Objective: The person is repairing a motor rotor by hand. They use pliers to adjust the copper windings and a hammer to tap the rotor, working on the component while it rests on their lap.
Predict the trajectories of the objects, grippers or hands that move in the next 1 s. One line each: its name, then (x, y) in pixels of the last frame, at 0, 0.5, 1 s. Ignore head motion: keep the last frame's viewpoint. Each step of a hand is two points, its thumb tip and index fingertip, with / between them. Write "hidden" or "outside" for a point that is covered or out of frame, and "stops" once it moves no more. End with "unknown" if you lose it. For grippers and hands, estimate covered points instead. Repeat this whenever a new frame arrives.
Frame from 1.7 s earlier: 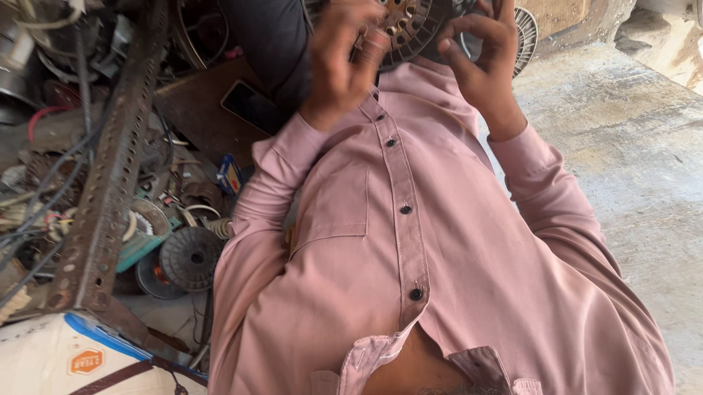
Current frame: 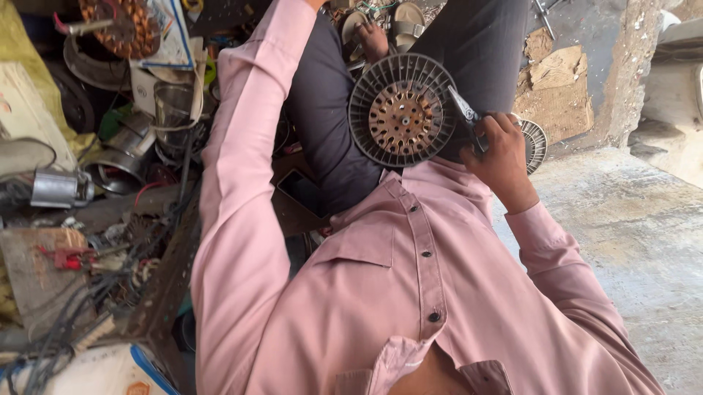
metal pliers with dark handles: (468, 115) (455, 125) (446, 107)
right hand: (469, 143)/(481, 131) (470, 143)/(469, 131) (463, 117)/(463, 110)

